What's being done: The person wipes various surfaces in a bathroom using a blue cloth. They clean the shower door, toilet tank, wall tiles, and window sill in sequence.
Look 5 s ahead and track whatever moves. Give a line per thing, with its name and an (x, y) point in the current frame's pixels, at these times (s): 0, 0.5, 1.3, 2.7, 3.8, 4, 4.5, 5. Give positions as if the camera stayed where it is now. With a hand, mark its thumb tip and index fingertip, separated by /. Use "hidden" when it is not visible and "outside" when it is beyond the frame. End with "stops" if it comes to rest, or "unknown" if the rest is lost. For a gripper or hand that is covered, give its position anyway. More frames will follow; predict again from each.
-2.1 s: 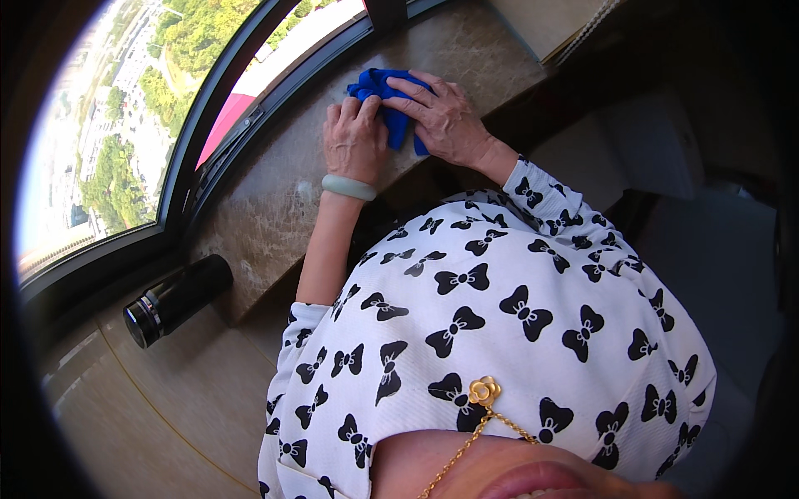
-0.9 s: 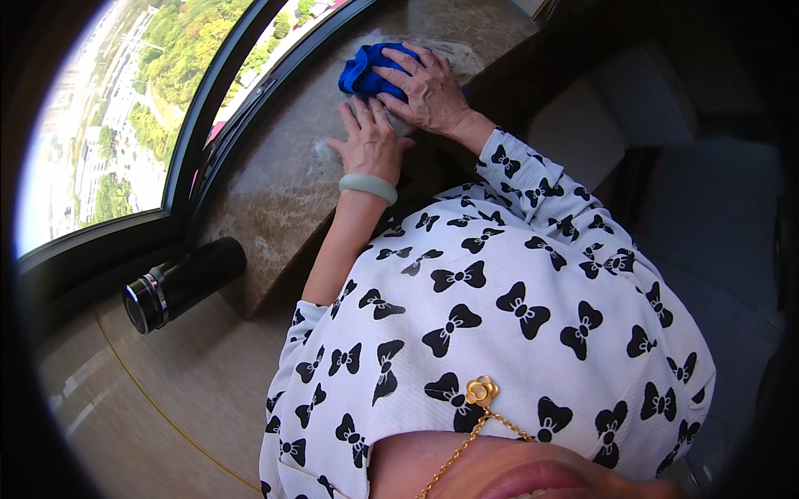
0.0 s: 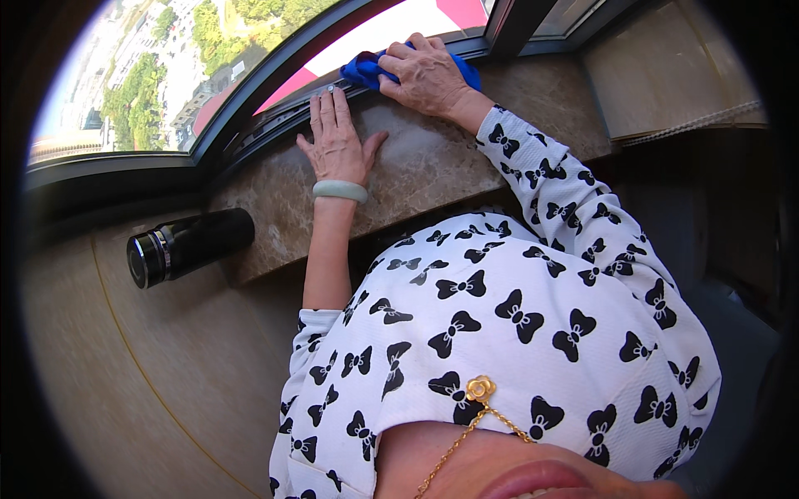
blue cloth: (393, 70) (397, 86) (349, 97) (535, 34) (452, 66) (452, 70) (418, 48) (477, 59)
left hand: (385, 132)/(339, 88) (408, 144)/(348, 94) (417, 168)/(352, 123) (475, 118)/(442, 32) (434, 123)/(392, 72) (423, 136)/(382, 87) (423, 132)/(389, 86) (426, 140)/(400, 98)
right hand: (391, 74)/(393, 60) (392, 93)/(395, 74) (363, 110)/(364, 90) (532, 34)/(516, 15) (451, 74)/(438, 47) (423, 87)/(412, 61) (391, 75)/(387, 44) (469, 78)/(485, 50)

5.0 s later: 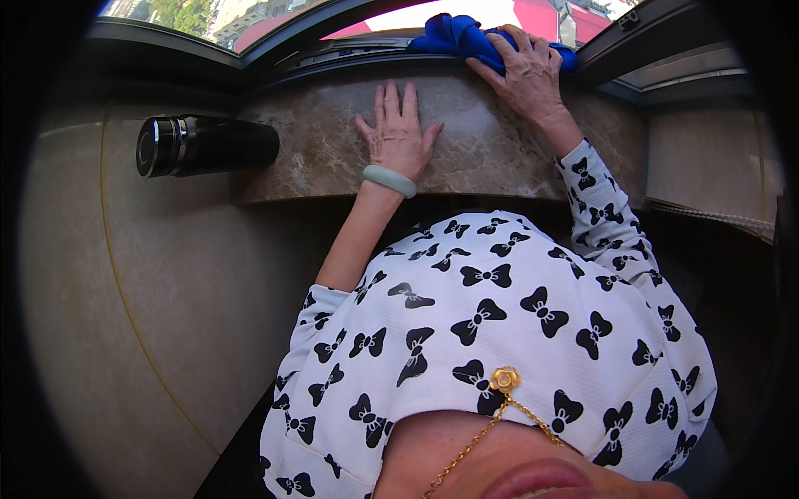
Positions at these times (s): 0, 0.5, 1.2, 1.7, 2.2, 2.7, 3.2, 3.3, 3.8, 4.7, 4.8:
blue cloth: (481, 44) (416, 52) (397, 70) (383, 67) (427, 94) (426, 96) (514, 62) (525, 74) (432, 129) (356, 96) (354, 97)
left hand: (437, 126)/(408, 87) (431, 137)/(391, 97) (396, 119)/(349, 91) (360, 103)/(309, 98) (359, 109)/(315, 96) (414, 109)/(400, 84) (500, 76)/(491, 51) (510, 94)/(502, 64) (415, 166)/(408, 134) (335, 129)/(326, 96) (334, 129)/(325, 97)
right hand: (475, 63)/(488, 34) (425, 74)/(430, 44) (397, 65)/(369, 30) (389, 72)/(354, 39) (426, 127)/(424, 69) (415, 130)/(420, 73) (499, 95)/(512, 46) (511, 110)/(523, 60) (434, 168)/(422, 117) (347, 128)/(327, 91) (348, 128)/(327, 91)

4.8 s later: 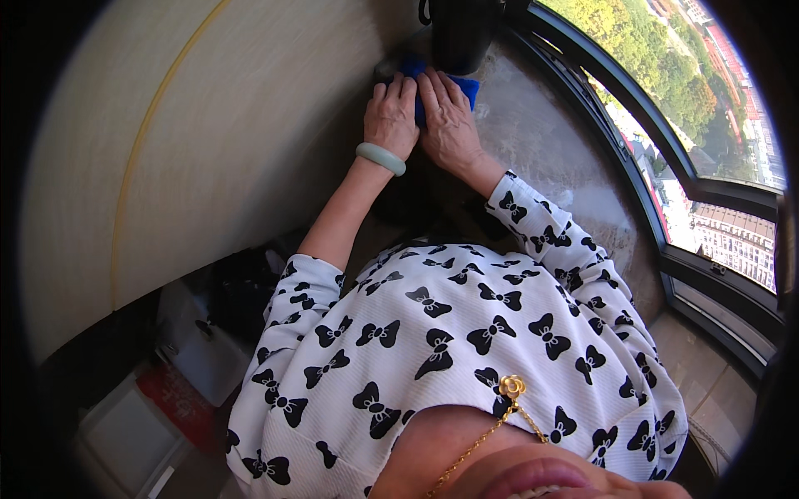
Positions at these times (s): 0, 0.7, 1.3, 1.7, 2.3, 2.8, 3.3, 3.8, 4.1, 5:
blue cloth: (437, 90) (489, 28) (401, 5) (413, 80) (398, 91) (338, 41) outside (421, 40) outside (436, 39)
left hand: (403, 111)/(410, 78) (384, 99)/(375, 73) (364, 85)/(356, 71) (384, 107)/(379, 99) (378, 108)/(369, 101) (352, 82)/(324, 67) (390, 109)/(360, 93) (385, 111)/(350, 83) (389, 105)/(345, 55) (398, 98)/(385, 45)
right hand: (420, 114)/(419, 73) (485, 18)/(529, 28) (380, 33)/outside (413, 99)/(365, 81) (403, 110)/(360, 100) (349, 73)/(284, 61) (351, 2)/outside (440, 68)/(364, 44) (421, 8)/outside (441, 61)/(398, 28)

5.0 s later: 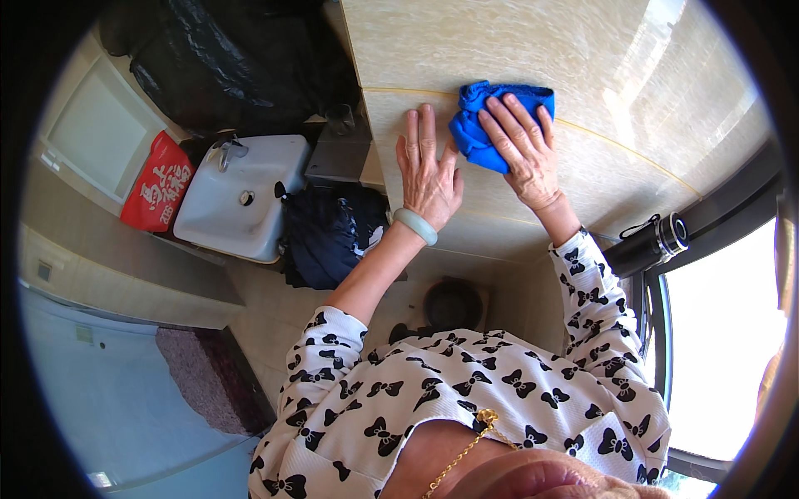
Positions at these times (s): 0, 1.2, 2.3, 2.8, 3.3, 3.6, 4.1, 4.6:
blue cloth: (499, 122) (540, 142) (455, 118) (433, 186) (416, 181) (421, 196) (425, 204) (442, 167)
left hand: (456, 172)/(460, 124) (481, 171)/(508, 125) (438, 194)/(434, 151) (439, 231)/(437, 212) (425, 205)/(418, 189) (410, 195)/(417, 190) (408, 200)/(404, 194) (421, 157)/(414, 149)
right hand: (498, 141)/(480, 109) (536, 159)/(539, 127) (459, 142)/(445, 107) (445, 199)/(425, 178) (430, 196)/(407, 176) (438, 218)/(416, 198) (435, 203)/(436, 207) (458, 163)/(458, 164)

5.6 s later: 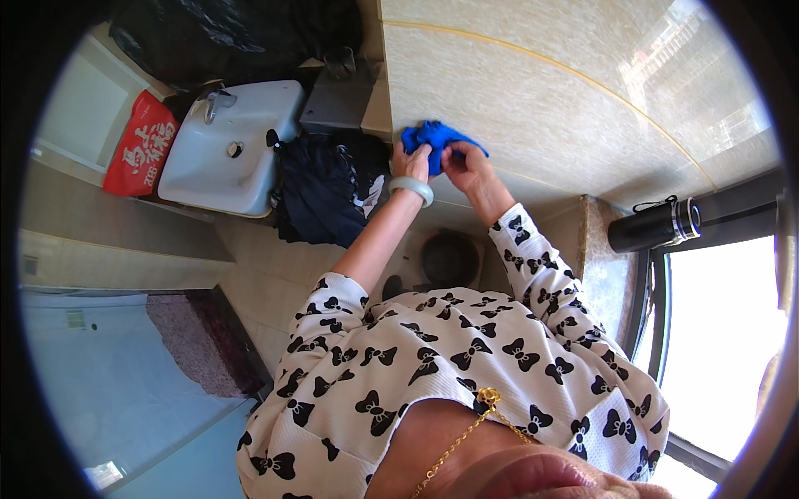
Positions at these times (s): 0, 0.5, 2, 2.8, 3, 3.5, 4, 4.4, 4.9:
blue cloth: (437, 143) (499, 52) (500, 134) (520, 88) (526, 78) (491, 165) (550, 96) (520, 147) (532, 153)
left hand: (426, 142)/(413, 133) (482, 71)/(464, 59) (485, 137)/(480, 133) (495, 99)/(495, 89) (501, 88)/(497, 78) (476, 168)/(475, 165) (497, 75)/(505, 84) (503, 111)/(499, 109) (495, 129)/(486, 125)
right hand: (450, 142)/(450, 142) (521, 70)/(510, 69) (519, 139)/(514, 144) (546, 93)/(544, 102) (548, 85)/(549, 94) (490, 155)/(484, 154) (556, 86)/(557, 84) (522, 140)/(526, 138) (535, 140)/(549, 147)

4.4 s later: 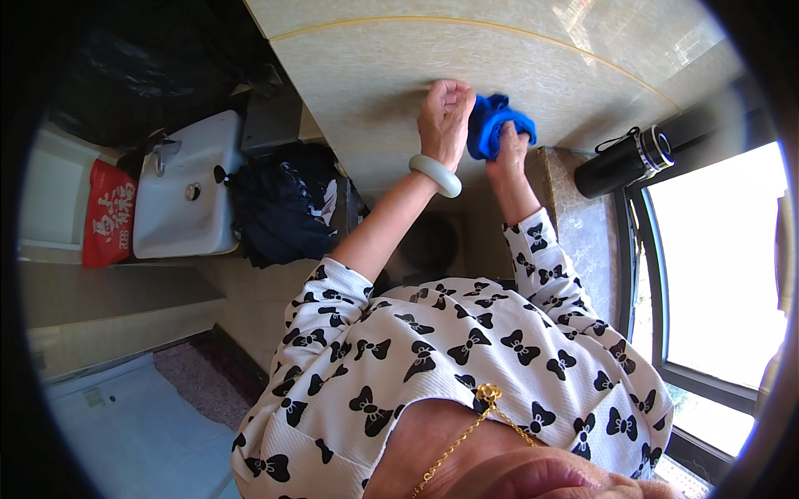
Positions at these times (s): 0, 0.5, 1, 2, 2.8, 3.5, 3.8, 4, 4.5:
blue cloth: (498, 126) (512, 130) (536, 42) (499, 131) (458, 159) (423, 117) (451, 80) (482, 60) (437, 52)
left hand: (473, 90)/(468, 89) (468, 110)/(458, 107) (472, 95)/(462, 92) (461, 139)/(449, 135) (446, 157)/(436, 152) (400, 111)/(395, 112) (420, 80)/(417, 72) (439, 87)/(433, 76) (414, 104)/(407, 103)
right hand: (500, 118)/(505, 115) (515, 117)/(531, 122) (520, 69)/(522, 29) (492, 126)/(514, 125) (459, 150)/(452, 150) (425, 114)/(422, 109) (457, 78)/(452, 77) (469, 65)/(485, 51) (430, 74)/(418, 48)

